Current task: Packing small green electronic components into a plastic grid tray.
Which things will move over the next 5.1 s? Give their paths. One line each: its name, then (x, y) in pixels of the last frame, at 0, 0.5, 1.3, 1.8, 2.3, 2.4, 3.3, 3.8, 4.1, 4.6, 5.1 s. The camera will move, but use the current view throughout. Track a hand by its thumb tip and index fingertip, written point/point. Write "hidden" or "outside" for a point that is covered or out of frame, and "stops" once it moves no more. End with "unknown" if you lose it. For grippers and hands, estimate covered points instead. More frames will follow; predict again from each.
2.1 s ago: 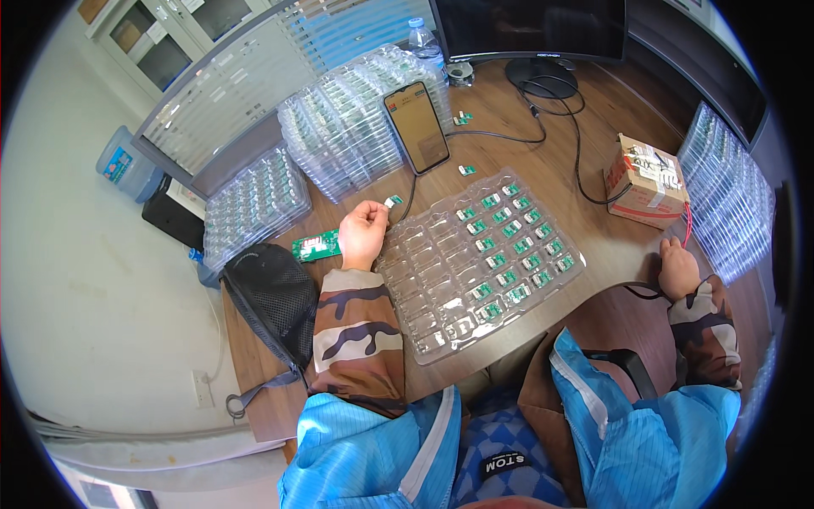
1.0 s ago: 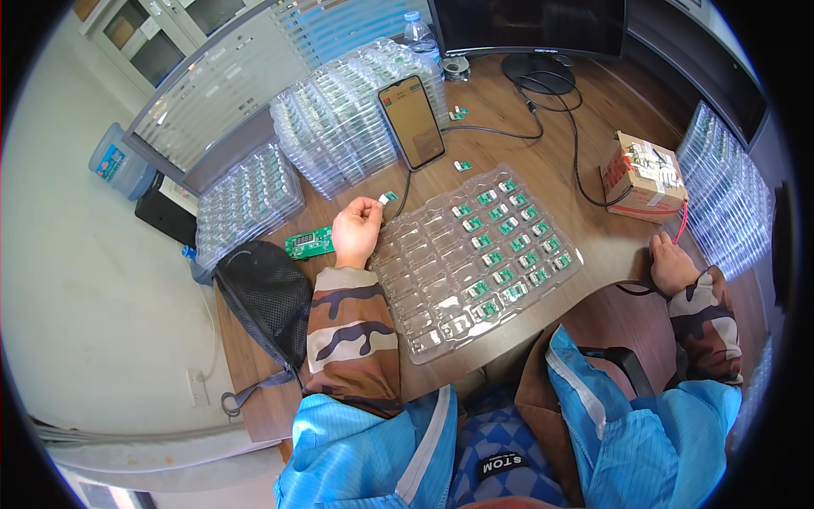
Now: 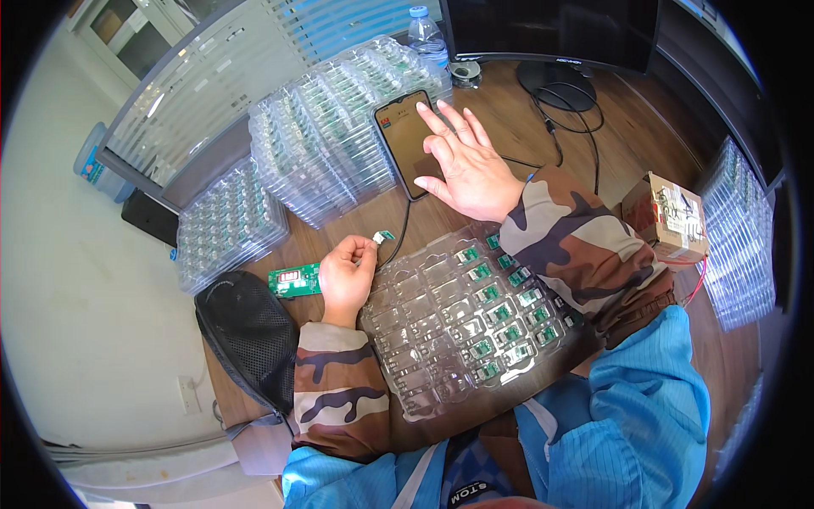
small green circuit board with white socket: (470, 195) (470, 195) (534, 232) (760, 179) (745, 185) (744, 184) (742, 186) hidden hidden hidden hidden
small green circuit board with white socket: (384, 237) (382, 232) (367, 231) (354, 229) (353, 230) (353, 231) (361, 231) (371, 228) (386, 222) (376, 224) (377, 226)
white test cable plug: (376, 241) (374, 236) (362, 236) (349, 235) (348, 235) (347, 236) (356, 235) (365, 232) (378, 226) (368, 228) (370, 231)
left hand: (372, 245)/(370, 247) (371, 242)/(369, 244) (357, 239)/(356, 244) (344, 235)/(342, 245) (342, 237)/(341, 244) (343, 236)/(342, 244) (350, 238)/(350, 243) (362, 237)/(361, 238) (374, 232)/(372, 234) (366, 232)/(365, 236) (367, 235)/(365, 239)
right hand: (425, 180)/(433, 150) (478, 169)/(480, 166) (544, 242)/(539, 229) (759, 182)/(757, 176) (745, 182)/(749, 187) (744, 183)/(749, 188) (746, 182)/(749, 187) (732, 206)/(740, 172) (557, 231)/(554, 209) (536, 241)/(526, 209) (527, 257)/(527, 212)

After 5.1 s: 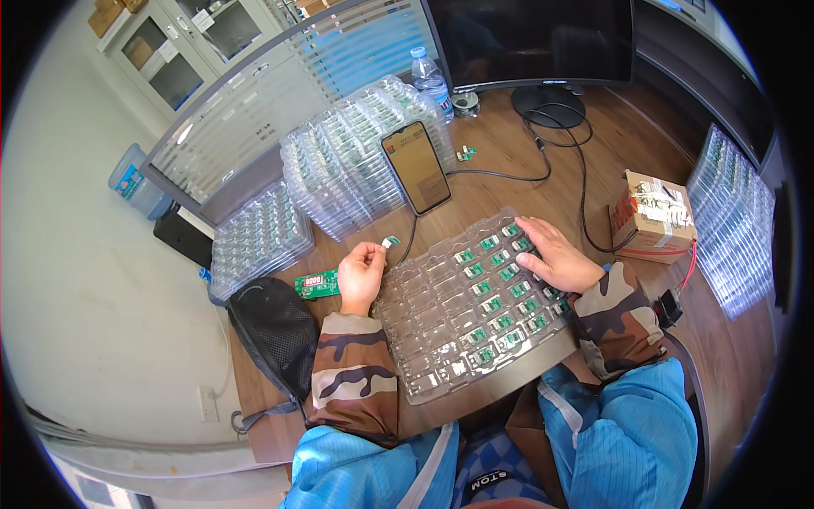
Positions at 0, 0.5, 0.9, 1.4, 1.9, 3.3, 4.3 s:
right hand: (520, 259)/(520, 221) (522, 253)/(523, 217) (638, 301)/(642, 286) (663, 296)/(664, 291) stops

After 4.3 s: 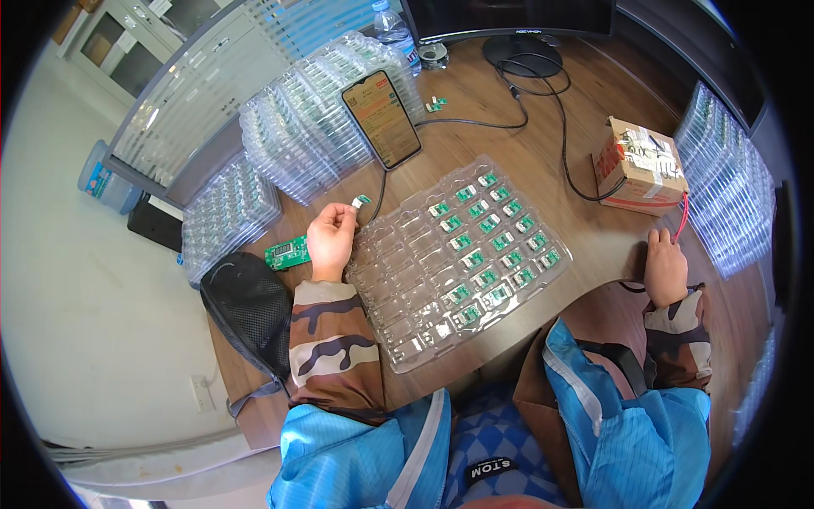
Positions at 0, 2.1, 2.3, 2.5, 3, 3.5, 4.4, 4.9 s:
small green circuit board with white socket: (361, 201) (362, 199) (362, 201) (365, 199) (364, 196) (370, 193) (455, 156) (455, 156)
right hand: (657, 256)/(656, 242) (657, 256)/(656, 242) (660, 258)/(657, 243) (660, 256)/(657, 240) (611, 212)/(609, 192) (374, 188)/(376, 186) (476, 281)/(473, 277) (478, 290)/(475, 281)

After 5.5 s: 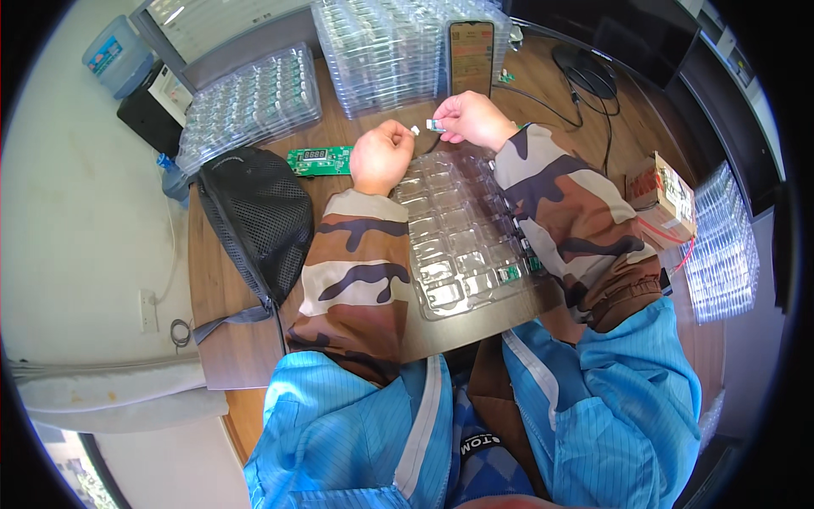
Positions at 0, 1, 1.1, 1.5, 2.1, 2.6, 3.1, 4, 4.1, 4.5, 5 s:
small green circuit board with white socket: (435, 125) (424, 127) (422, 127) (422, 127) (415, 127) (419, 128) (417, 127) stops
right hand: (437, 122)/(434, 122) (427, 124)/(424, 123) (427, 123)/(425, 123) (428, 122)/(426, 122) (421, 125)/(420, 124) (534, 165)/(533, 153) (653, 298)/(657, 270) (650, 280)/(651, 269) stops

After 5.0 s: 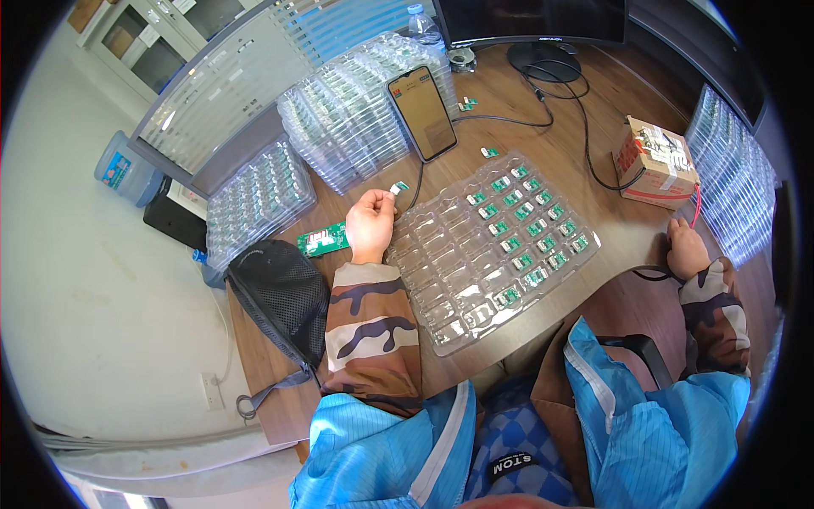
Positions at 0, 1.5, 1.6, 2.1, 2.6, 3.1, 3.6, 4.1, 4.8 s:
small green circuit board with white socket: (490, 151) (490, 151) (490, 151) (490, 151) (575, 149) (670, 155) (738, 144) (735, 144) hidden
small green circuit board with white socket: (399, 187) (398, 198) (399, 199) (394, 196) (381, 203) (374, 198) (365, 203) stops
white test cable plug: (393, 191) (391, 202) (393, 203) (388, 200) (375, 207) (368, 202) (360, 206) stops
left hand: (390, 195)/(389, 198) (388, 206)/(388, 210) (390, 206)/(389, 210) (386, 203)/(386, 208) (377, 208)/(377, 213) (365, 204)/(365, 213) (356, 205)/(355, 214) stops
right hand: (677, 249)/(674, 237) (433, 149)/(437, 114) (434, 148)/(437, 114) (480, 138)/(488, 134) (477, 159)/(481, 152) (679, 164)/(675, 155) (740, 148)/(738, 142) (739, 147)/(736, 143) (737, 141)/(735, 138)

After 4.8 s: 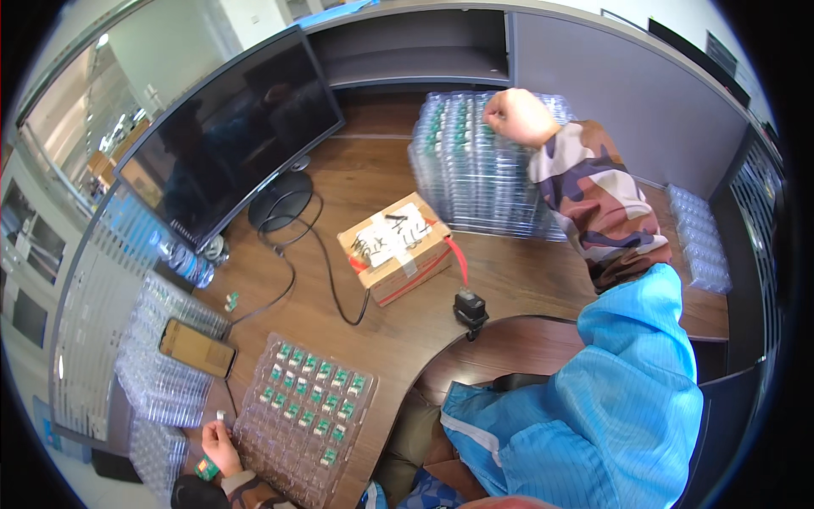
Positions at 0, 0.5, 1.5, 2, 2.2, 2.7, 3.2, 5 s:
small green circuit board with white socket: (221, 415) (227, 403) (232, 392) (233, 387) (231, 393) stops
white test cable plug: (220, 419) (225, 408) (231, 398) (231, 392) (230, 398) stops
left hand: (218, 420)/(222, 424) (225, 410)/(229, 411) (228, 402)/(231, 403) (230, 397)/(233, 398) (229, 403)/(231, 405) stops
right hand: (493, 119)/(491, 116) (390, 286)/(374, 280) outside (485, 499)/outside unknown

